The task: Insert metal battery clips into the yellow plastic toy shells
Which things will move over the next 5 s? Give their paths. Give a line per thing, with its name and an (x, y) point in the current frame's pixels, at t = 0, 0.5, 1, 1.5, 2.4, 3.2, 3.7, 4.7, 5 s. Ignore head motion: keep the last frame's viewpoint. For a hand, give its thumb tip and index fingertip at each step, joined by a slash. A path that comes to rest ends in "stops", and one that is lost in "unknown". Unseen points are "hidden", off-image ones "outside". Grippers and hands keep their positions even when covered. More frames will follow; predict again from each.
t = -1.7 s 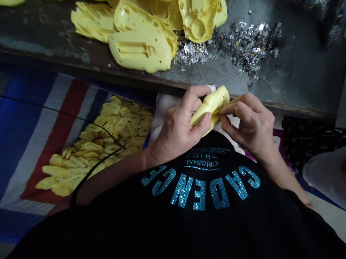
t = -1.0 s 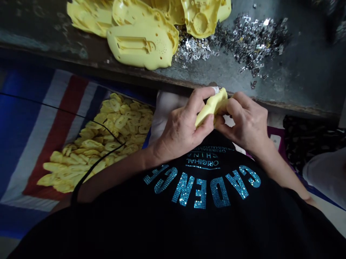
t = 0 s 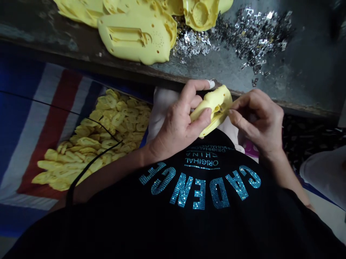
yellow plastic toy shell: (213, 109) (221, 110) (241, 126) (219, 101) (167, 101) (184, 102) (195, 109) stops
left hand: (210, 113)/(212, 89) (223, 129)/(233, 92) (229, 167)/(250, 116) (210, 136)/(217, 82) (156, 100)/(167, 77) (174, 102)/(186, 78) (189, 112)/(197, 82) (196, 111)/(199, 81) (193, 108)/(200, 82)
right hand: (229, 111)/(233, 117) (218, 113)/(224, 86) (225, 125)/(254, 85) (219, 104)/(225, 73) (236, 77)/(231, 77) (228, 78)/(230, 84) (212, 95)/(215, 101) (207, 97)/(211, 104) (216, 104)/(209, 100)

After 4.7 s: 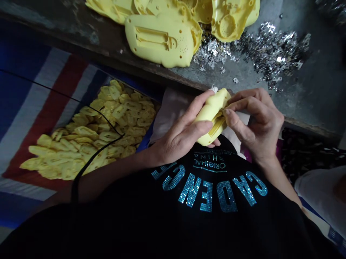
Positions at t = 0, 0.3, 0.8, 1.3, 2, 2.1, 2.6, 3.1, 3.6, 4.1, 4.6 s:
yellow plastic toy shell: (212, 117) (213, 118) (215, 120) (226, 117) (245, 134) (239, 128) (109, 117) hidden hidden hidden hidden
yellow plastic toy shell: (159, 40) (159, 40) (159, 40) (159, 40) (159, 40) (159, 40) (164, 46) (161, 21) (218, 98) (219, 113) (219, 111)
left hand: (214, 121)/(217, 91) (210, 118)/(217, 91) (216, 122)/(219, 93) (234, 139)/(242, 98) (242, 178)/(255, 133) (233, 169)/(245, 132) (122, 127)/(111, 118) (166, 93)/(151, 74) (205, 101)/(195, 96) (210, 103)/(202, 108) (214, 103)/(201, 109)
right hand: (225, 109)/(226, 115) (232, 115)/(226, 111) (236, 118)/(229, 112) (225, 120)/(230, 94) (249, 137)/(272, 103) (241, 130)/(262, 95) (181, 69)/(173, 20) (174, 62)/(190, 55) (271, 108)/(267, 107) (255, 103)/(246, 105) (259, 96)/(255, 90)

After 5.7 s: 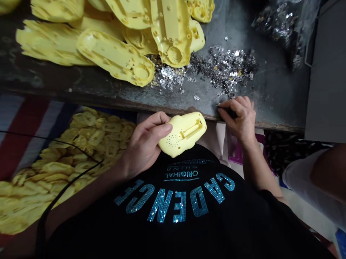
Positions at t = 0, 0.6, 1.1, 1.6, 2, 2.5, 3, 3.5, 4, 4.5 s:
yellow plastic toy shell: (182, 134) (172, 143) (170, 150) (166, 148) (168, 153) (194, 162) (206, 172) (199, 160) (169, 165) (163, 131)
small metal battery clip: (218, 106) (204, 122) (204, 126) (204, 124) (205, 125) hidden hidden hidden hidden hidden
left hand: (177, 126)/(168, 132) (175, 133)/(167, 139) (176, 137)/(167, 143) (174, 131)/(165, 137) (175, 138)/(167, 144) (198, 190)/(187, 162) (207, 209)/(222, 141) (206, 189)/(210, 126) (193, 147)/(175, 143) (163, 129)/(157, 130)
right hand: (219, 108)/(219, 108) (209, 127)/(204, 127) (210, 131)/(201, 132) (213, 130)/(203, 127) (211, 129)/(206, 124) (211, 137)/(208, 125) (220, 149)/(226, 137) (215, 138)/(222, 123) (194, 155)/(192, 119) (204, 115)/(204, 109)

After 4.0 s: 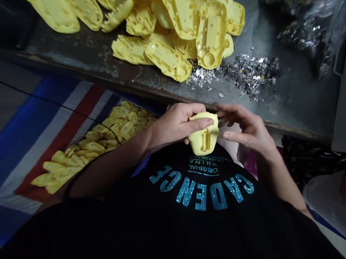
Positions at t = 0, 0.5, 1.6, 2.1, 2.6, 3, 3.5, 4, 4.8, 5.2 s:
yellow plastic toy shell: (204, 133) (194, 117) (196, 120) (200, 127) (199, 128) (200, 129) (209, 127) (214, 123) (191, 111) (198, 121)
small metal battery clip: hidden hidden (210, 110) (211, 119) (207, 121) hidden hidden hidden hidden hidden
small metal battery clip: hidden hidden hidden hidden hidden hidden hidden hidden (219, 85) (210, 116)
left hand: (218, 129)/(201, 127) (193, 116)/(185, 118) (198, 116)/(190, 119) (200, 119)/(194, 125) (202, 120)/(197, 127) (202, 119)/(195, 125) (216, 135)/(204, 132) (215, 139)/(212, 140) (185, 100)/(194, 98) (195, 102)/(204, 105)
right hand: (217, 139)/(217, 110) (227, 110)/(227, 105) (212, 109)/(215, 113) (211, 117)/(213, 123) (206, 120)/(211, 122) (212, 116)/(212, 116) (211, 128)/(212, 109) (217, 126)/(225, 104) (218, 86)/(218, 87) (213, 118)/(210, 118)

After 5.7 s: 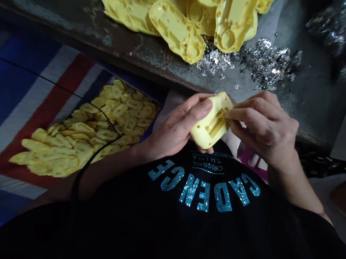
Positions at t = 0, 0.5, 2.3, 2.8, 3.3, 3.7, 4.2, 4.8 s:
yellow plastic toy shell: (212, 121) (215, 115) (122, 102) hidden hidden hidden hidden hidden
yellow plastic toy shell: (234, 20) (234, 20) (235, 17) (249, 46) (222, 87) (209, 106) (209, 109) (215, 109)
left hand: (217, 96)/(222, 102) (222, 105)/(222, 93) (124, 120)/(123, 114) (195, 115)/(194, 89) unknown
right hand: (227, 120)/(222, 119) (229, 116)/(233, 95) (238, 39)/(250, 23) (241, 61)/(249, 58) (277, 109)/(274, 109) (268, 101)/(267, 101) (276, 110)/(274, 109) (274, 108)/(272, 104)

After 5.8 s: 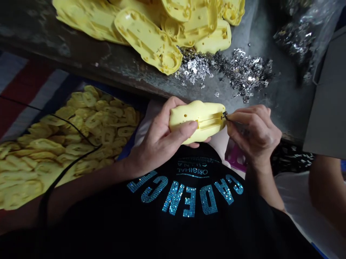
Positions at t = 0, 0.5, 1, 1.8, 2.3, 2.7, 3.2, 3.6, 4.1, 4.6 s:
yellow plastic toy shell: (198, 122) (196, 121) (195, 119) (196, 122) (205, 125) (226, 146) (227, 157) (217, 123) (201, 123) (179, 117)
left hand: (201, 121)/(192, 115) (201, 125)/(190, 117) (194, 120)/(190, 111) (195, 122)/(191, 114) (209, 145)/(200, 124) (219, 189)/(233, 146) (211, 194)/(239, 138) (203, 139)/(207, 107) (201, 122)/(192, 107) (174, 103)/(173, 104)
right hand: (228, 122)/(224, 121) (224, 120)/(217, 120) (228, 122)/(222, 116) (226, 122)/(216, 115) (224, 124)/(223, 107) (228, 132)/(232, 114) (233, 143)/(242, 126) (224, 127)/(228, 113) (204, 127)/(211, 115) (221, 96)/(217, 93)

